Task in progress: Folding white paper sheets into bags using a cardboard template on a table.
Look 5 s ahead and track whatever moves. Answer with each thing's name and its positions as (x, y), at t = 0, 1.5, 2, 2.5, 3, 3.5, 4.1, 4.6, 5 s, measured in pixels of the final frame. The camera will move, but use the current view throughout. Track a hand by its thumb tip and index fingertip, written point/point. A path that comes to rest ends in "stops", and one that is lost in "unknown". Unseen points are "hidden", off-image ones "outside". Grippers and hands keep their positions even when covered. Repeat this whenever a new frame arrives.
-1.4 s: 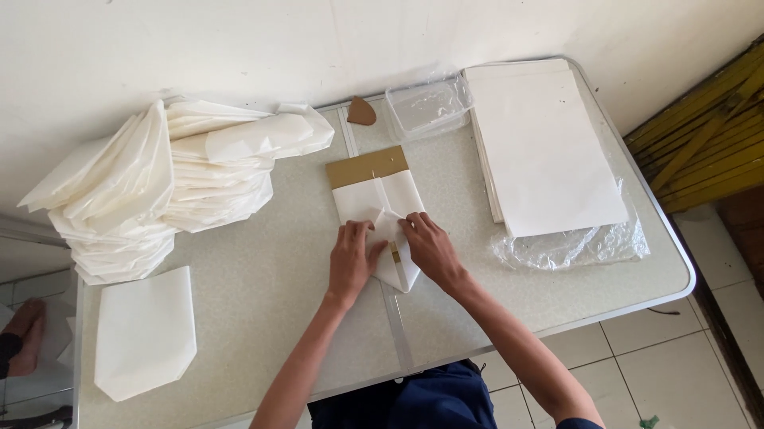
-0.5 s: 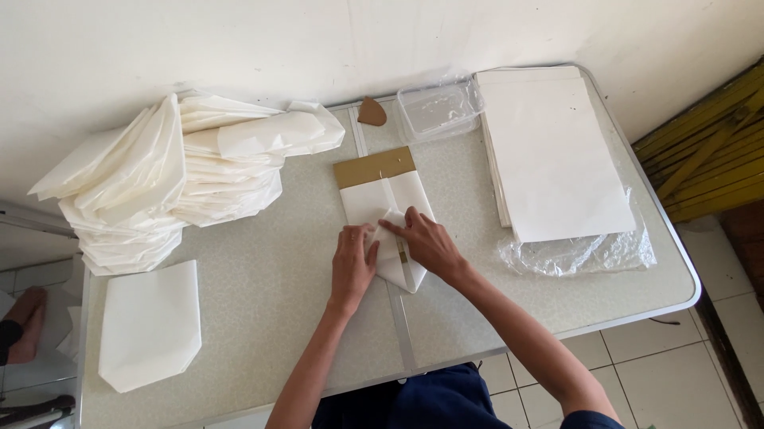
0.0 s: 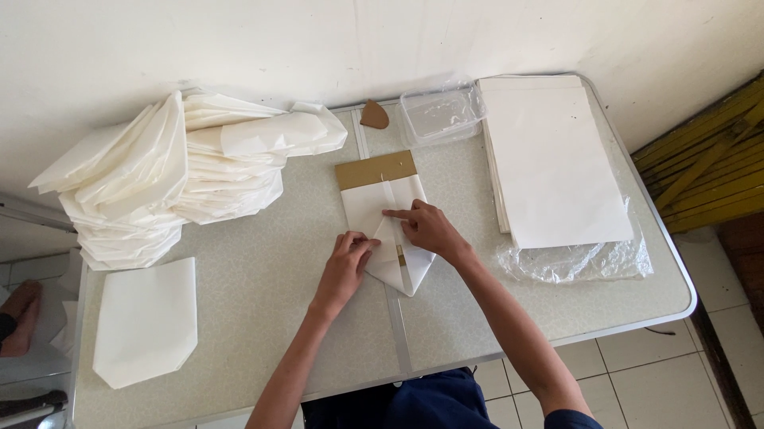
left hand: (370, 252)/(380, 245) (399, 216)/(394, 214) (399, 215)/(395, 213) (402, 219)/(401, 216) (405, 221)/(403, 223) (403, 232)/(406, 231) (407, 242)/(398, 217) (385, 235)/(387, 226) (384, 235)/(385, 227)
right hand: (405, 224)/(387, 212) (409, 241)/(397, 229) (409, 260)/(389, 240) (410, 266)/(388, 240) (407, 259)/(395, 247) (404, 256)/(402, 249) (416, 249)/(406, 244) (410, 236)/(413, 213) (413, 235)/(414, 226)

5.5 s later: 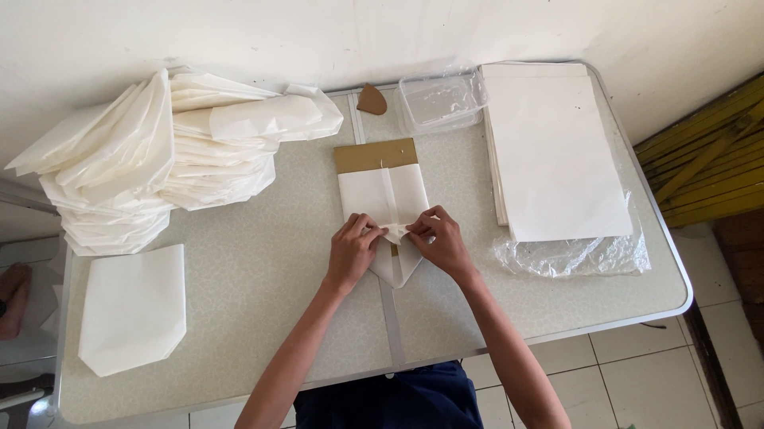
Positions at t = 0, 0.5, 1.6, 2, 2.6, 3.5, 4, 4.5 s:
left hand: (381, 233)/(384, 235) (377, 238)/(384, 238) (384, 256)/(385, 245) (385, 284)/(381, 254) (386, 271)/(382, 254) (384, 257)/(374, 256) (385, 246)/(378, 248) (390, 242)/(381, 245)
right hand: (409, 235)/(408, 228) (407, 240)/(406, 238) (409, 264)/(397, 249) (405, 277)/(400, 257) (402, 281)/(400, 267) (403, 250)/(402, 250) (398, 244)/(396, 240) (399, 238)/(398, 234)

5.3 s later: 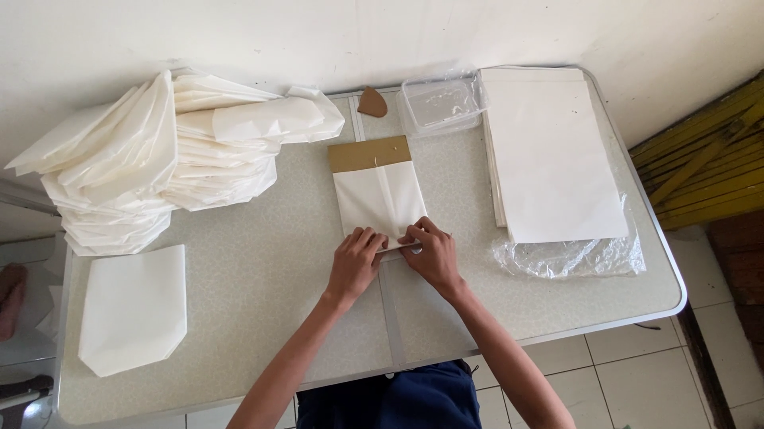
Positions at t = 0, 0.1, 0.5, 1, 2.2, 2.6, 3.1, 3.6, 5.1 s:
white folded paper bag: (381, 206) (381, 206) (382, 208) (381, 209) (386, 194) (393, 195) (392, 213) (396, 212) (419, 195)
brown and yellow cardboard template: (370, 154) (369, 155) (367, 153) (369, 148) (347, 130) (330, 166) (336, 236) (346, 234) (345, 214)
left hand: (382, 252)/(382, 248) (385, 254)/(383, 250) (378, 259)/(377, 260) (382, 261)/(377, 264) (385, 255)/(371, 236) (377, 247)/(374, 219) (331, 220)/(333, 228) (341, 209)/(337, 220) (304, 205)/(300, 226)
right hand: (402, 246)/(404, 242) (403, 246)/(404, 242) (396, 255)/(398, 241) (407, 244)/(427, 216) (439, 216)/(438, 200) (452, 185)/(447, 173) (432, 162)/(422, 153) (437, 158)/(426, 159) (467, 177)/(457, 193)

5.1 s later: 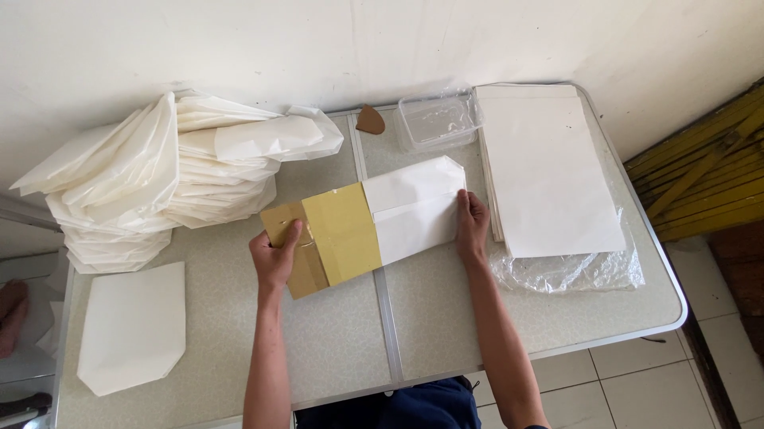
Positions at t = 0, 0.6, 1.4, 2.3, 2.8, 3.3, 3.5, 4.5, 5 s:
white folded paper bag: (417, 209) (452, 182) (390, 181) (381, 188) (356, 196) (261, 281) (238, 294) (234, 303) (234, 303)
brown and yellow cardboard template: (334, 236) (344, 267) (361, 263) stops
left hand: (302, 221)/(298, 241) (328, 229)/(312, 212) (386, 224)/(375, 212) (390, 240)/(386, 213) (330, 231)/(301, 209) (400, 271)/(415, 261) (415, 265)/(429, 257) (432, 198)/(441, 192) (486, 191)/(499, 185)
right hand: (464, 191)/(454, 206) (502, 194)/(485, 206) (435, 209)/(436, 194) (389, 259)/(382, 221) (369, 222)/(379, 197) (278, 297)/(294, 252) (260, 307)/(270, 254) (441, 201)/(438, 193) (493, 207)/(501, 202)

